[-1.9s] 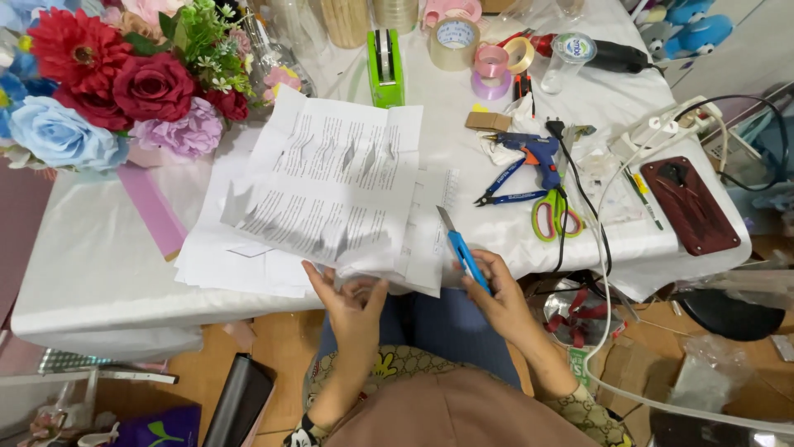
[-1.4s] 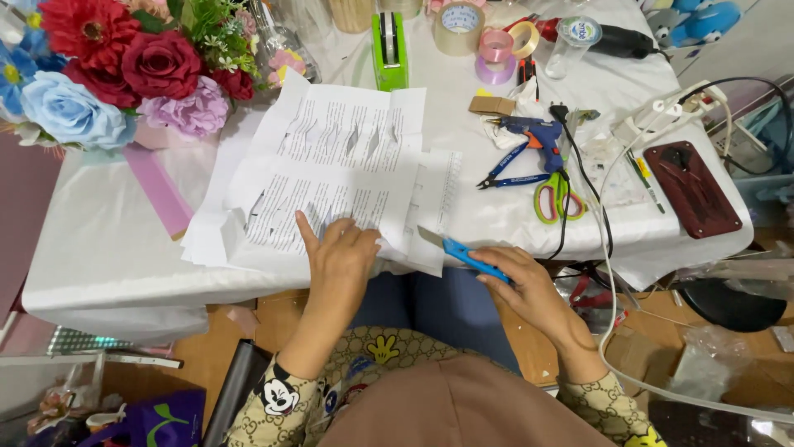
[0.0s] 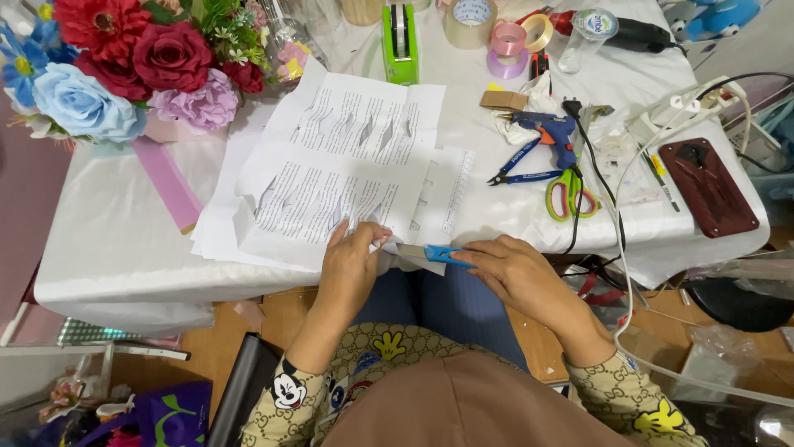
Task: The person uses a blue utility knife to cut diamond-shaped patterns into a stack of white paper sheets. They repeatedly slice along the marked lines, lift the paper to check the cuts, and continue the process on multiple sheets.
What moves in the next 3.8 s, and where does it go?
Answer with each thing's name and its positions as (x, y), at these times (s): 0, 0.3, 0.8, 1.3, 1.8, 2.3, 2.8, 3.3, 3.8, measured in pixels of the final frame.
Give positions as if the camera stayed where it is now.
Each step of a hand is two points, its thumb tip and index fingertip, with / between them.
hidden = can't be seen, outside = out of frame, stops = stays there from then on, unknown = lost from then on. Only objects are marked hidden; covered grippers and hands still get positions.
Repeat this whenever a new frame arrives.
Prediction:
blue utility knife: (442, 255) (441, 254) (445, 254) (442, 247) (434, 255) (427, 258) (424, 261) (427, 256) (472, 239)
white printed paper with diamond cutouts: (345, 170) (345, 170) (346, 167) (347, 165) (346, 171) (340, 172) (332, 176) stops
left hand: (384, 241)/(380, 239) (379, 239)/(380, 234) (380, 228)/(375, 227) (385, 243)/(378, 240) (386, 234)/(389, 203) (387, 237)/(385, 204) (386, 237)/(385, 205) (388, 236)/(384, 207) (413, 232)/(387, 189)
right hand: (468, 269)/(453, 257) (469, 267)/(451, 255) (473, 268)/(455, 256) (468, 261)/(452, 248) (457, 282)/(441, 263) (444, 294)/(434, 269) (440, 295)/(431, 272) (442, 290)/(433, 266) (484, 267)/(478, 241)

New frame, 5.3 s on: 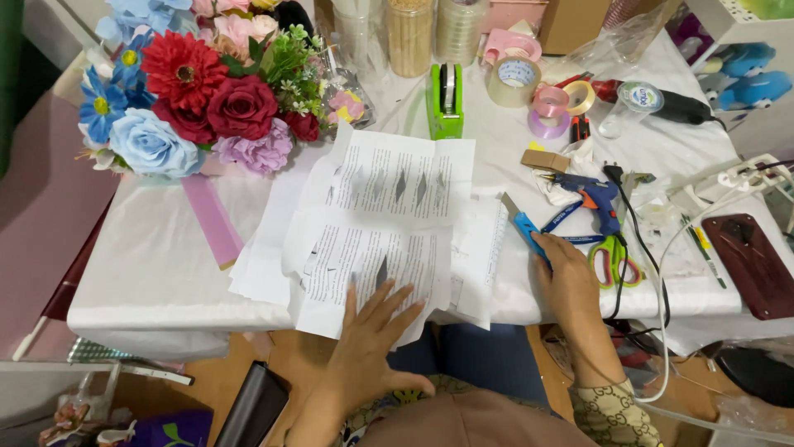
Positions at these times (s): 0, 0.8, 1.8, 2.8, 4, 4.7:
blue utility knife: (526, 228) hidden (549, 265) (549, 265) hidden (574, 278)
white printed paper with diamond cutouts: (383, 228) (433, 165) (530, 157) (561, 130) (496, 143) (501, 146)
white paper pad with printed table: (476, 258) (476, 258) (476, 258) (455, 265) (528, 257) (528, 257)
left hand: (433, 392)/(423, 304) (401, 243)/(316, 217) (453, 185)/(441, 171) (463, 259)/(457, 232) (496, 218)/(496, 228) (488, 211)/(495, 215)
right hand: (540, 258)/(536, 232) (516, 182)/(512, 178) (564, 238)/(687, 239) (483, 227)/(495, 232) (562, 253)/(564, 239) (585, 303)/(582, 269)

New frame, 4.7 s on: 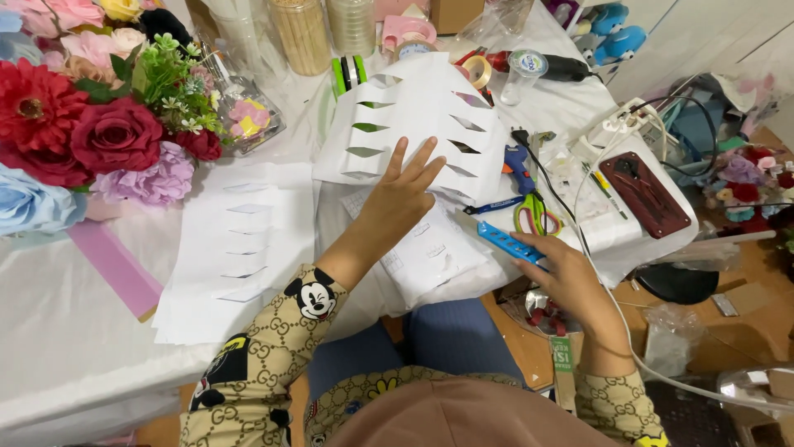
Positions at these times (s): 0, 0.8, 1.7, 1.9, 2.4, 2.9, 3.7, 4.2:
blue utility knife: (506, 242) (412, 295) (459, 258) (445, 247) (439, 245) (442, 235) (511, 199) (486, 199)
white printed paper with diamond cutouts: (413, 130) (413, 132) (383, 156) (382, 156) (383, 156) (382, 155) (372, 136) (369, 137)
left hand: (415, 197)/(423, 199) (420, 192)/(426, 195) (420, 178)/(426, 181) (421, 177)/(426, 181) (413, 184)/(423, 185) (411, 182)/(422, 182) (399, 155)/(403, 162) (379, 156)/(382, 163)
right hand: (520, 263)/(512, 232) (421, 309)/(414, 274) (475, 287)/(461, 252) (458, 276)/(449, 248) (455, 275)/(447, 246) (455, 269)/(451, 240) (508, 216)/(514, 195) (470, 221)/(494, 190)

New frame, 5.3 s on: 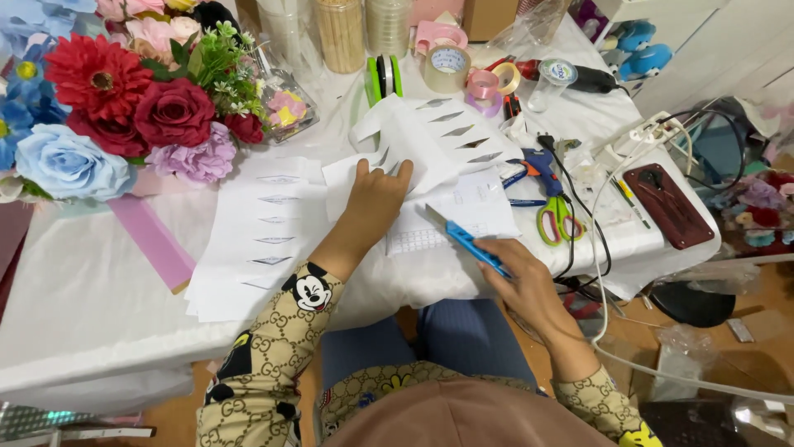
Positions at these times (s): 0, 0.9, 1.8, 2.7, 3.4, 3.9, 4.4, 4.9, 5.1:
blue utility knife: (471, 245) (433, 229) (434, 221) (479, 221) (521, 211) hidden hidden hidden hidden
white printed paper with diamond cutouts: (419, 147) (419, 146) (419, 145) (429, 139) (474, 156) (456, 197) (472, 209) (486, 249) (578, 244)
left hand: (388, 195)/(400, 178) (387, 187)/(405, 176) (386, 185)/(404, 172) (393, 170)/(414, 150) (404, 163)/(414, 132) (364, 220)/(387, 221) (347, 231)/(399, 231) (396, 257)/(411, 246) (402, 227)/(425, 209)
right hand: (475, 265)/(472, 243) (449, 252)/(442, 237) (447, 247)/(442, 227) (487, 242)/(482, 224) (518, 218)/(522, 203) (570, 216)/(564, 164) (546, 217)/(590, 167) (581, 215)/(591, 195) (605, 183)/(629, 160)

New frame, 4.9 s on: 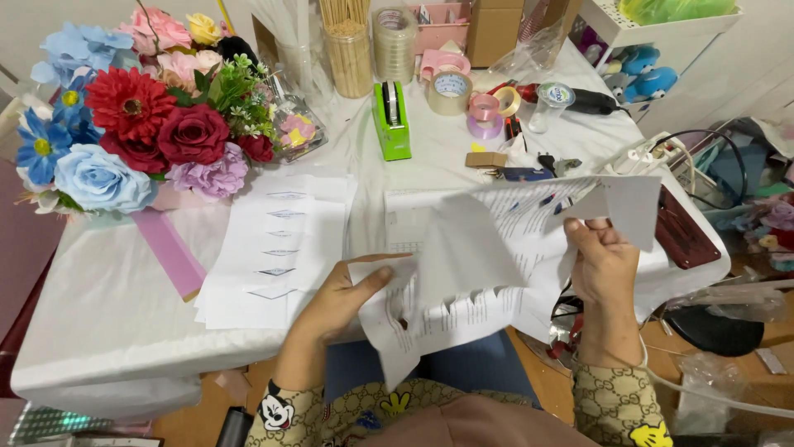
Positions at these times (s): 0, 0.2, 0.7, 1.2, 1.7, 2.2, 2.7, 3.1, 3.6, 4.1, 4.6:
blue utility knife: hidden hidden hidden (517, 206) (605, 212) (541, 240) (619, 147) (566, 161) (534, 211) (499, 261) (485, 257)
white printed paper with diamond cutouts: (484, 261) (566, 253) (456, 212) (436, 228) (447, 226) (444, 222) (449, 176) (429, 203) (441, 227) stops
left hand: (393, 264)/(408, 255) (394, 233)/(415, 217) (398, 250)/(413, 243) (376, 238)/(389, 227) (403, 249)/(412, 239) (407, 220)/(426, 211) (386, 162)/(401, 156) (449, 267)/(454, 271) (438, 267)/(447, 248) (436, 249)/(441, 244) (446, 251)/(443, 229)
right hand: (582, 230)/(591, 210) (597, 196)/(621, 174) (557, 202)/(557, 185) (525, 249)/(524, 223) (595, 230)/(612, 201) (526, 252)/(541, 236) (568, 176)/(600, 137) (539, 188)/(556, 163) (533, 232)/(531, 202) (511, 272)/(497, 255) (502, 271)/(497, 259)

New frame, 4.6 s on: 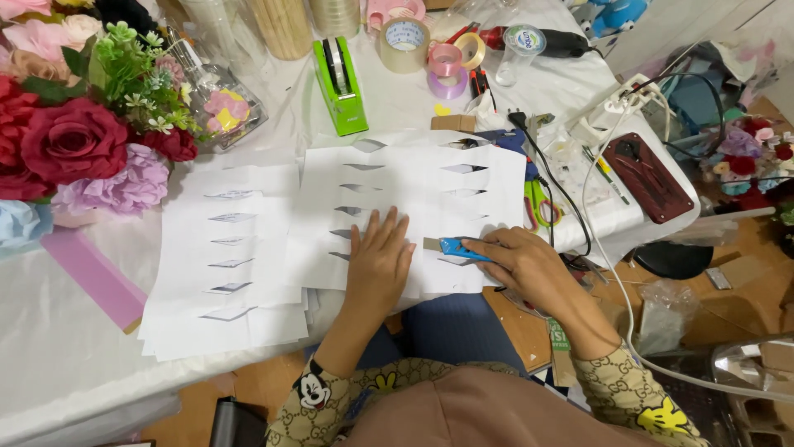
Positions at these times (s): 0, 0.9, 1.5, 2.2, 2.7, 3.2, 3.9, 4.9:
blue utility knife: (457, 248) (454, 248) (476, 252) (475, 177) (452, 189) (442, 161) hidden (444, 226)
white printed paper with diamond cutouts: (409, 216) (409, 218) (407, 216) (409, 238) (414, 262) (247, 273) (400, 265) (355, 244)
left hand: (413, 244)/(408, 219) (423, 253)/(402, 214) (405, 259)/(401, 233) (370, 254)/(388, 238) (379, 297)/(345, 233) (93, 379)/(82, 351) (307, 409)/(326, 391) (324, 338)/(326, 294)
right hand: (476, 262)/(469, 248) (474, 261)/(462, 246) (497, 266)/(485, 249) (460, 192)/(459, 150) (447, 203)/(432, 164) (442, 182)/(434, 139) (499, 187)/(512, 123) (475, 345)/(477, 227)

